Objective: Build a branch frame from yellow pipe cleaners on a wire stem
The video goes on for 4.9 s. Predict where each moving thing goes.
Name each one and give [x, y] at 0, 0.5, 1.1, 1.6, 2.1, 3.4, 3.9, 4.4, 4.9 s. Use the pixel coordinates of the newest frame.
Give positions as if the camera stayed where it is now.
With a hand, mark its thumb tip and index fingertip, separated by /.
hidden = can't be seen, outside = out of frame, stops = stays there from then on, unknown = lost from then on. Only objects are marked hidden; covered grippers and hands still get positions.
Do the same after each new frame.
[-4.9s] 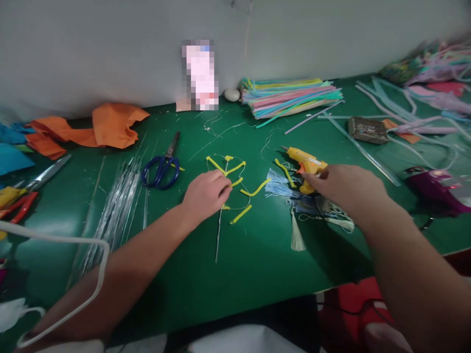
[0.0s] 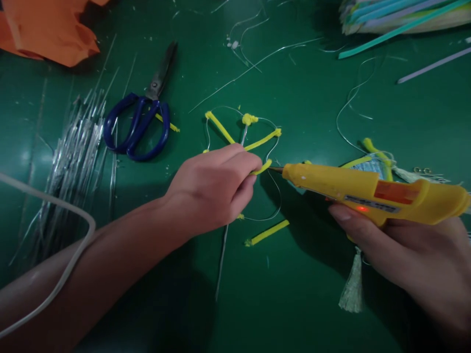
yellow hot glue gun: [372, 196] [372, 195] [374, 194] [376, 193] [382, 190] hidden outside stops
right hand: [330, 209]/[332, 221] [331, 206]/[326, 207] [333, 203]/[334, 214] [339, 208]/[335, 215] [337, 202]/[351, 232] unknown

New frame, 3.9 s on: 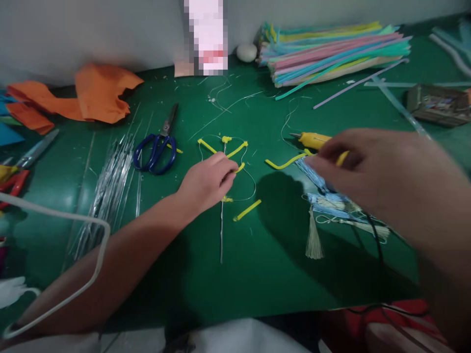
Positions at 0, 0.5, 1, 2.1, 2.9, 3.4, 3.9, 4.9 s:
left hand: [231, 174]/[236, 174] [232, 175]/[236, 173] [232, 175]/[236, 174] [232, 174]/[237, 173] [231, 173]/[237, 172] [234, 171]/[239, 167] [236, 171]/[242, 166] [231, 166]/[236, 160]
right hand: [302, 164]/[318, 167] [251, 175]/[251, 176] [253, 177]/[255, 178] [255, 169]/[260, 176] [248, 177]/[248, 173] [252, 171]/[251, 171] [253, 169]/[255, 163] [250, 167]/[258, 162]

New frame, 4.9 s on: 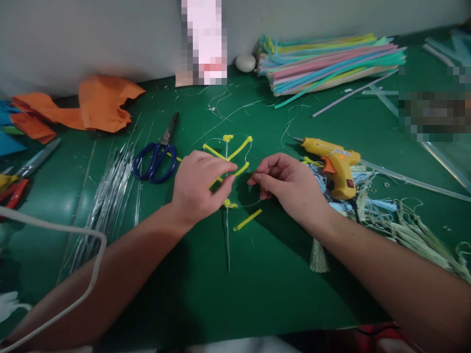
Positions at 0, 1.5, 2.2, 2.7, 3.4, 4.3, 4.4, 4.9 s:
wire frame with yellow pipe cleaner branches: [227, 176] [224, 173] [231, 159] [227, 149] [232, 166] [233, 153] [233, 151] [247, 164]
left hand: [231, 175]/[236, 170] [237, 177]/[244, 170] [226, 155]/[216, 144] [209, 143]/[208, 148] [222, 158]/[215, 154] [221, 157]/[211, 153] [221, 156]/[210, 152] [235, 166]/[228, 163]
right hand: [251, 176]/[259, 171] [248, 174]/[249, 156] [250, 171]/[248, 183] [299, 136]/[275, 151] [255, 172]/[260, 172] [298, 143]/[300, 143] [287, 141]/[279, 142] [251, 166]/[253, 163]

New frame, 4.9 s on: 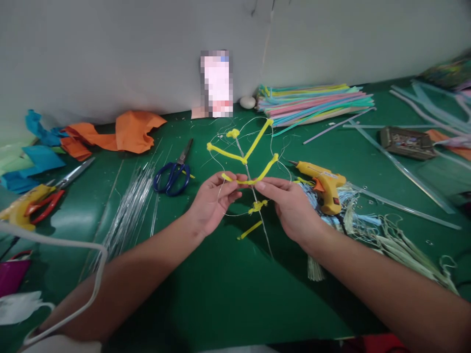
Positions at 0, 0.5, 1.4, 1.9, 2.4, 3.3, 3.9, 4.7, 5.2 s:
wire frame with yellow pipe cleaner branches: [250, 181] [253, 184] [261, 180] stops
left hand: [241, 183]/[235, 180] [245, 187]/[237, 185] [245, 181]/[237, 175] [244, 177]/[236, 175] [240, 176]/[232, 170] [240, 175]/[231, 172] [237, 165]/[234, 171] [241, 170]/[239, 179] [239, 171]/[236, 177]
right hand: [253, 183]/[255, 181] [249, 190]/[252, 190] [257, 184]/[260, 188] [258, 183]/[259, 187] [257, 185]/[260, 190] [256, 184]/[258, 191] [257, 182]/[260, 189] stops

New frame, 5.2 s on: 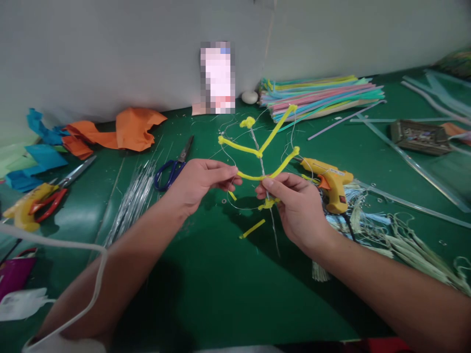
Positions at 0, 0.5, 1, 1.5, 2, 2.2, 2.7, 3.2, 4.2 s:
wire frame with yellow pipe cleaner branches: [263, 176] [263, 177] [264, 175] [263, 176] [258, 179] [256, 179] [254, 183] [251, 181] [244, 179]
left hand: [240, 168]/[237, 174] [242, 170]/[239, 173] [237, 164]/[241, 172] [239, 167]/[238, 170] [236, 170]/[234, 172] [234, 169]/[233, 172] [232, 172]/[230, 172] [230, 169]/[228, 170] [226, 165]/[224, 169]
right hand: [261, 179]/[266, 186] [262, 180]/[266, 186] [262, 179]/[267, 186] [261, 179]/[265, 186] [274, 169]/[268, 177] [269, 172]/[271, 175] [264, 174]/[271, 171] [267, 171]/[272, 170] [273, 161]/[271, 174]

